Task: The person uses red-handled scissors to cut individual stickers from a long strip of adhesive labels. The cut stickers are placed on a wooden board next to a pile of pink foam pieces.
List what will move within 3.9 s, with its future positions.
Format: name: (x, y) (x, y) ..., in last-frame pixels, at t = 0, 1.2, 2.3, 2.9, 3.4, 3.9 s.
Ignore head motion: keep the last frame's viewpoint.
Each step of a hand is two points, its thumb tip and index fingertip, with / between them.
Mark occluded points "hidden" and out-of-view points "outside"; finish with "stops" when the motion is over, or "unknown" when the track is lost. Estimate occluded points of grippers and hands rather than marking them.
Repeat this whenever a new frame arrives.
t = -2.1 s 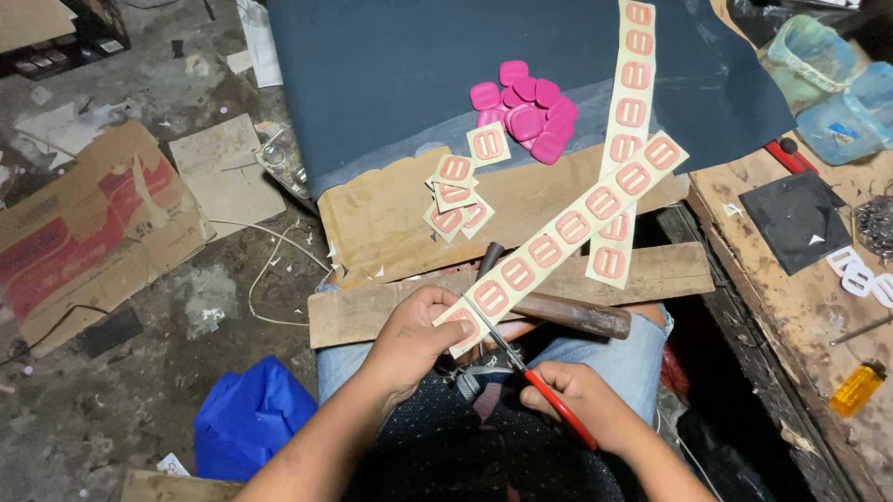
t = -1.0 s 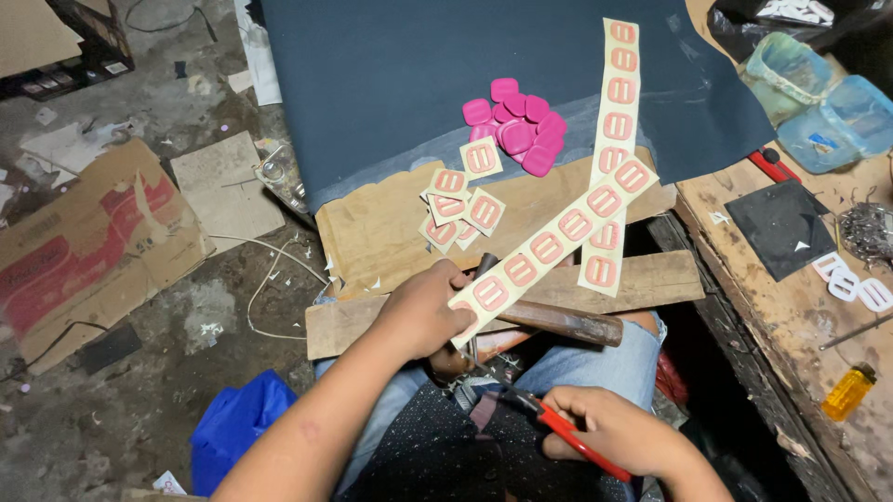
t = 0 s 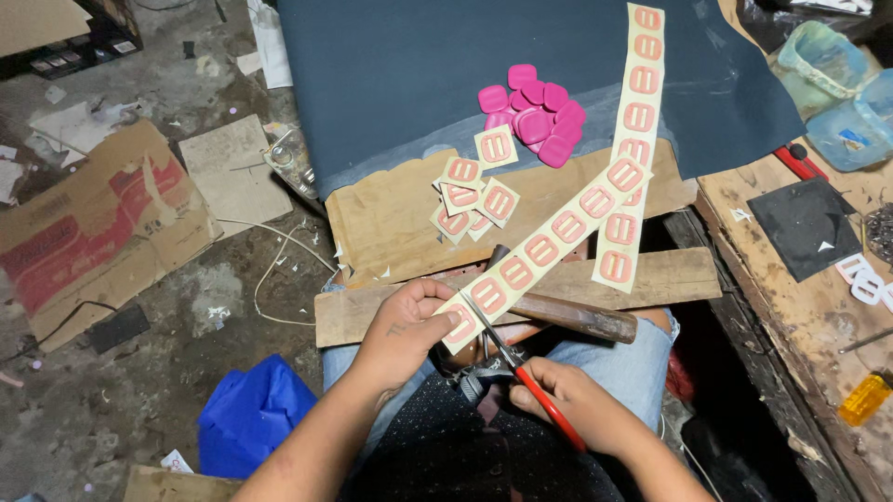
red-handled scissors: (519, 370) (523, 391) (521, 373) (516, 379) (541, 404) (525, 378)
long cream sticker strip: (550, 243) (550, 248) (530, 261) (532, 253) (514, 246) (509, 275)
square cream sticker: (458, 322) (495, 198) stops
square cream sticker: hidden hidden (458, 331) (468, 214) (457, 217) (457, 217)
left hand: (455, 316)/(455, 298) (481, 325)/(460, 280) (454, 322)/(449, 299) (462, 230)/(438, 200) (464, 295)/(460, 279) (455, 328)/(460, 318)
right hand: (511, 394)/(528, 400) (513, 418)/(548, 415) (516, 398)/(538, 402) (510, 405)/(544, 410) (543, 437)/(557, 426) (519, 403)/(539, 407)

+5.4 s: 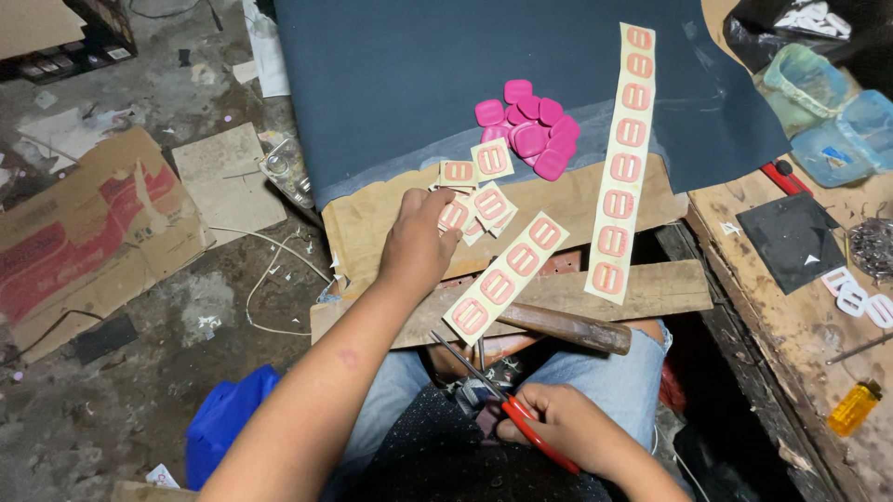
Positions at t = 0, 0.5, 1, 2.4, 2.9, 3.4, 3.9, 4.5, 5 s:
red-handled scissors: (505, 400) (559, 403) (531, 393) (511, 395) (562, 399) (528, 376) (521, 355) (515, 254) (506, 256)
long cream sticker strip: (508, 275) (507, 274) (495, 296) (504, 294) (498, 292) (489, 296) (488, 283) (485, 199) (485, 199)
square cream sticker: hidden hidden (450, 336) (468, 214) (478, 192) (478, 192) (478, 192) hidden hidden
square cream sticker: hidden hidden hidden hidden hidden hidden (457, 308) (458, 214) (450, 221)
left hand: (459, 233)/(451, 194) (481, 325)/(456, 300) (460, 335)/(464, 327) (449, 227)/(441, 205) (469, 330)/(455, 312) (459, 321)/(464, 303) (459, 307)/(463, 291) (458, 216)/(463, 200) (451, 224)/(454, 210)
right hand: (502, 433)/(528, 430) (560, 440)/(559, 427) (526, 421)/(547, 425) (506, 425)/(538, 426) (562, 427)/(560, 425) (519, 401)/(531, 403) (512, 379)/(510, 365) (507, 276)/(519, 286) (503, 277)/(522, 297)

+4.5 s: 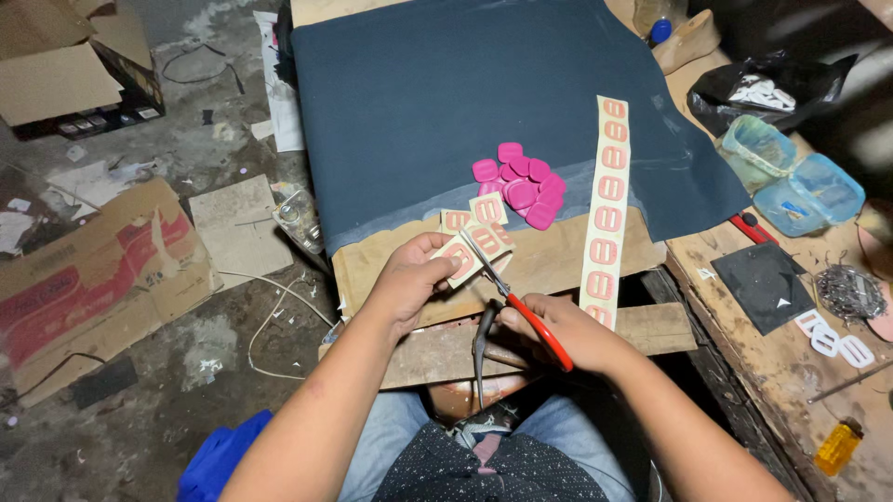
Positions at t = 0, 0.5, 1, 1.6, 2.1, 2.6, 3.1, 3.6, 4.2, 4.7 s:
red-handled scissors: (511, 297) (503, 300) (500, 303) (513, 346) (555, 311) (529, 307) (525, 298) (513, 282) (514, 288) (620, 269)
square cream sticker: (458, 261) (450, 267) (447, 276) (463, 218) (464, 215) (464, 215) (464, 215) (464, 215) hidden hidden
square cream sticker: hidden hidden hidden hidden hidden hidden (470, 262) (461, 254) (442, 248) (457, 248)
left hand: (457, 262)/(462, 247) (451, 269)/(454, 256) (447, 275)/(453, 265) (459, 236)/(445, 223) (473, 265)/(460, 257) (476, 254)/(480, 245) (474, 252)/(480, 243) (464, 248)/(459, 239) (448, 242)/(437, 230) (453, 272)/(448, 259)
right hand: (504, 319)/(516, 329) (499, 320)/(518, 339) (497, 319)/(520, 343) (509, 371)/(546, 372) (551, 333)/(554, 345) (521, 327)/(516, 322) (517, 318)/(532, 338) (506, 301)/(524, 319) (509, 311)/(527, 315) (604, 284)/(638, 291)

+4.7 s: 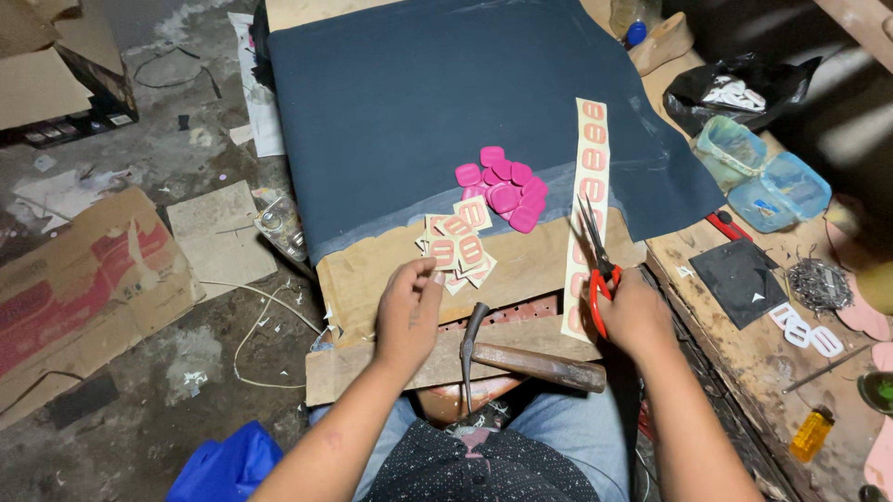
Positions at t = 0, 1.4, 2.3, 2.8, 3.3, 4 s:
red-handled scissors: (603, 268) (464, 283) (493, 310) (545, 306) (510, 336) (486, 303)
long cream sticker strip: (587, 216) (512, 197) (538, 210) (540, 208) (517, 207) (524, 217)
square cream sticker: hidden (419, 249) (428, 231) (436, 228) hidden hidden
left hand: (439, 277)/(434, 264) (423, 247)/(428, 241) (432, 232)/(415, 211) (488, 293)/(458, 274) (439, 251)/(445, 241) (432, 262)/(439, 253)
right hand: (588, 283)/(620, 289) (456, 300)/(463, 322) (494, 319)/(484, 338) (555, 316)/(527, 338) (516, 345)/(498, 364) (482, 313)/(479, 338)

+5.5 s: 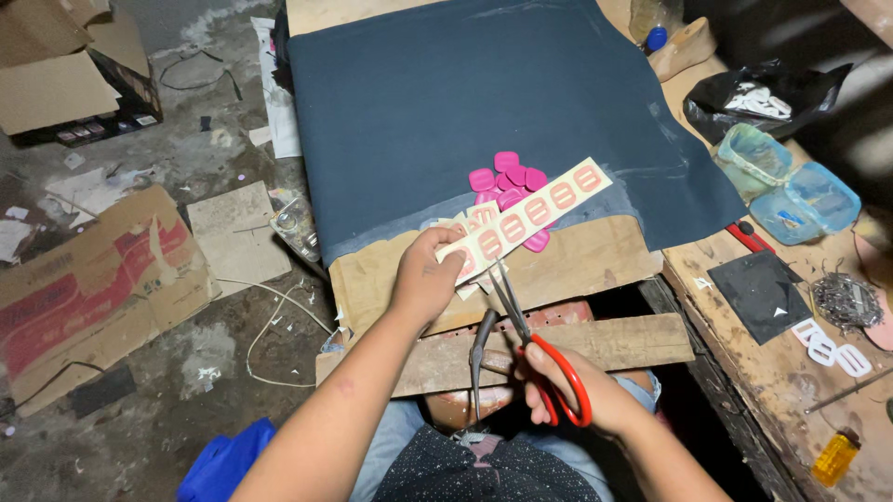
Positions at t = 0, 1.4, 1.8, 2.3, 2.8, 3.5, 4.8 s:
red-handled scissors: (530, 342) (535, 312) (551, 323) (569, 263) (623, 220) (631, 286) (506, 372)
long cream sticker strip: (525, 219) (538, 232) (538, 232) (544, 228) (558, 229) (561, 276) (503, 287)
left hand: (465, 250)/(463, 234) (463, 235)/(447, 210) (483, 286)/(490, 244) (494, 280)/(492, 241) (485, 273)/(497, 246) (536, 298)/(538, 280) (461, 318)/(459, 302)
right hand: (533, 343)/(518, 376) (536, 321)/(519, 344) (557, 331)/(538, 357) (541, 274)/(533, 278) (568, 237)/(590, 226) (573, 303)/(586, 291) (502, 389)/(509, 407)

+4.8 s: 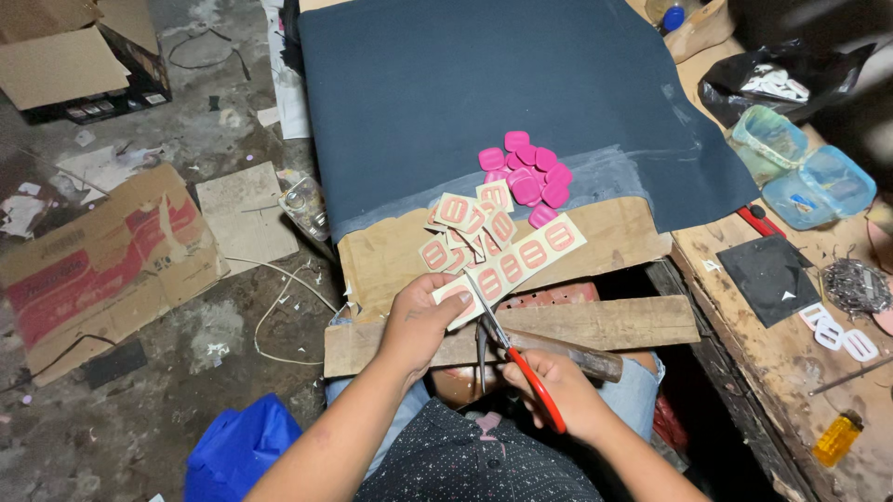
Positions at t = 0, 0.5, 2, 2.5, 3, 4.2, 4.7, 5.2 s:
red-handled scissors: (511, 351) (524, 361) (506, 345) (501, 351) (539, 358) (515, 364) (506, 360) (505, 377)
long cream sticker strip: (511, 266) (520, 263) (504, 278) (513, 271) (517, 271) (483, 286) (492, 299) (503, 292)
square cream sticker with pink back: (458, 301) (475, 203) (461, 160) stops
square cream sticker: hidden hidden (458, 298) (473, 222) stops
square cream sticker: hidden hidden hidden hidden hidden hidden (460, 317) (452, 266)
left hand: (467, 297)/(466, 282) (468, 225)/(442, 188) (464, 298)/(470, 294) (464, 229)/(432, 190) (486, 300)/(462, 268) (456, 299)/(453, 278) (464, 316)/(462, 295) (455, 271)/(441, 246)
right hand: (507, 368)/(513, 386) (522, 378)/(508, 381) (502, 358)/(504, 379) (500, 363)/(497, 389) (543, 364)/(524, 388) (515, 380)/(507, 393) (501, 374)/(500, 395) (500, 389)/(507, 415)

